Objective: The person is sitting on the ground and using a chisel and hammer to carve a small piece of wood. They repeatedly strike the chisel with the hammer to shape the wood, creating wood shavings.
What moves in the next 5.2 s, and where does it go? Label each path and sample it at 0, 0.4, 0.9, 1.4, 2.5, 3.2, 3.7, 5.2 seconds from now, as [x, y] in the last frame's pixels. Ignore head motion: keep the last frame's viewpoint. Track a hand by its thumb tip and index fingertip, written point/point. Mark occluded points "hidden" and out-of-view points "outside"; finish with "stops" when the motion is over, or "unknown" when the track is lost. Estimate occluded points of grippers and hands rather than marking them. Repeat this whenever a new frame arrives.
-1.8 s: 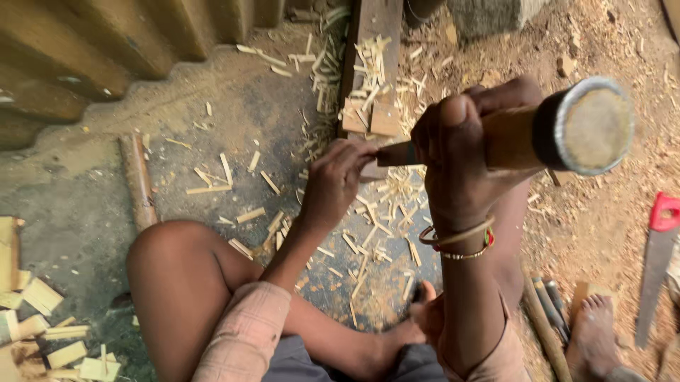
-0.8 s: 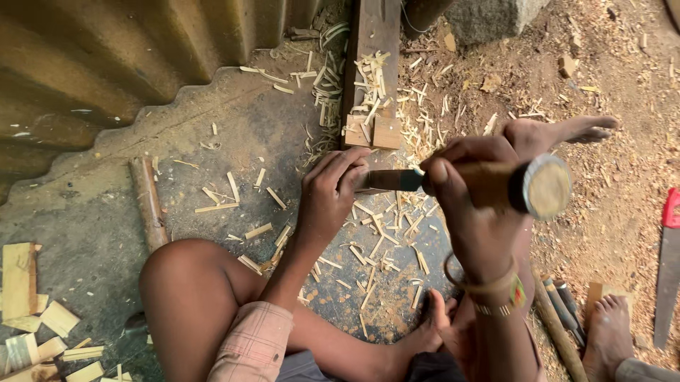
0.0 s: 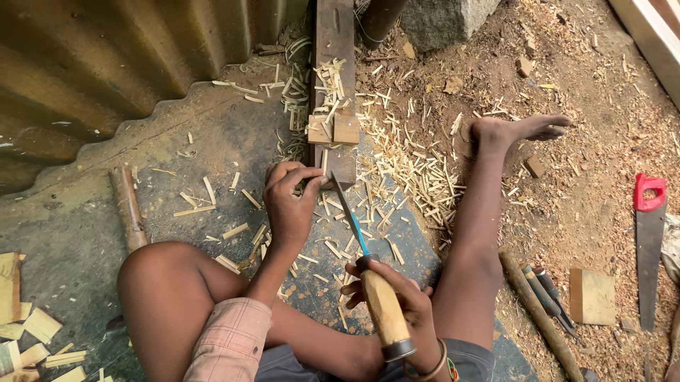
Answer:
blue chisel with wooden handle: [365, 255] [362, 255] [365, 266] [361, 259] [345, 244] [346, 234] [377, 239] [346, 237]
left hand: [320, 181]/[316, 172] [319, 178]/[316, 171] [322, 177]/[316, 175] [321, 199]/[313, 179] [351, 244]/[316, 183] [350, 227]/[309, 162] [322, 203]/[306, 171] [333, 222]/[327, 183]
right hand: [370, 304]/[368, 262] [357, 303]/[358, 272] [358, 311]/[381, 262] [364, 302]/[375, 260] [347, 288]/[356, 243] [346, 271]/[360, 233] [371, 282]/[393, 244] [344, 273]/[355, 234]

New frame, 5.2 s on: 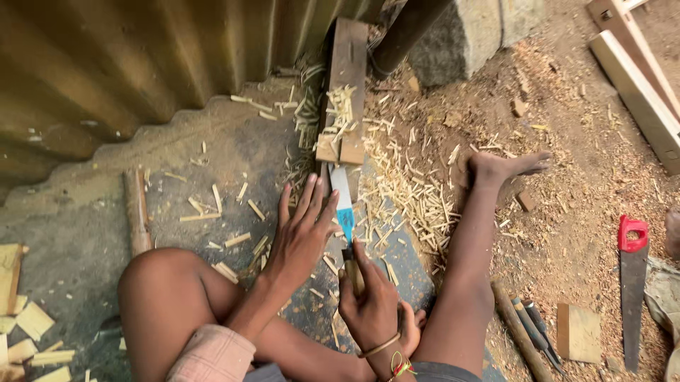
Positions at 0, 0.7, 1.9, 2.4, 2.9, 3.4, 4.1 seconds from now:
blue chisel with wooden handle: [350, 240] [393, 317] [368, 277] [374, 260] [377, 265] [373, 272] [380, 266]
left hand: [337, 226]/[335, 189] [334, 196]/[334, 181] [328, 192]/[326, 186] [327, 194]/[328, 192] [326, 196]/[324, 199] [335, 191]/[334, 189] [334, 196]/[331, 192]
right hand: [345, 274]/[358, 237] [389, 346]/[409, 314] [361, 312]/[382, 277] [369, 300]/[388, 265] [376, 301]/[388, 269] [373, 306]/[389, 273] [380, 304]/[387, 266]

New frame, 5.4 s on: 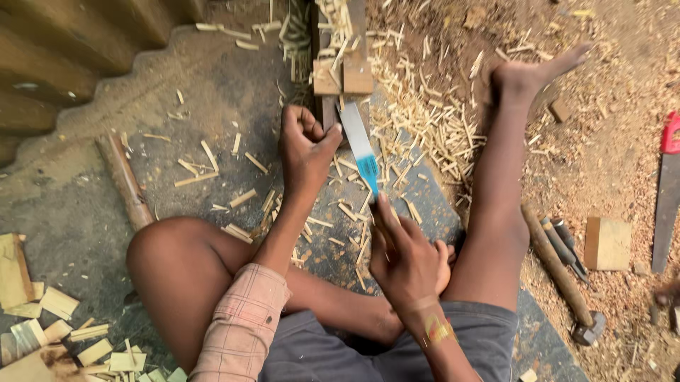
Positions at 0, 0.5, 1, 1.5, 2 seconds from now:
blue chisel with wooden handle: [375, 192] [396, 211] [390, 207] [395, 207] [376, 200]
right hand: [375, 234]/[379, 196] [399, 257]/[418, 217] [397, 250]/[407, 211] [406, 254]/[413, 209] [382, 240]/[393, 204]

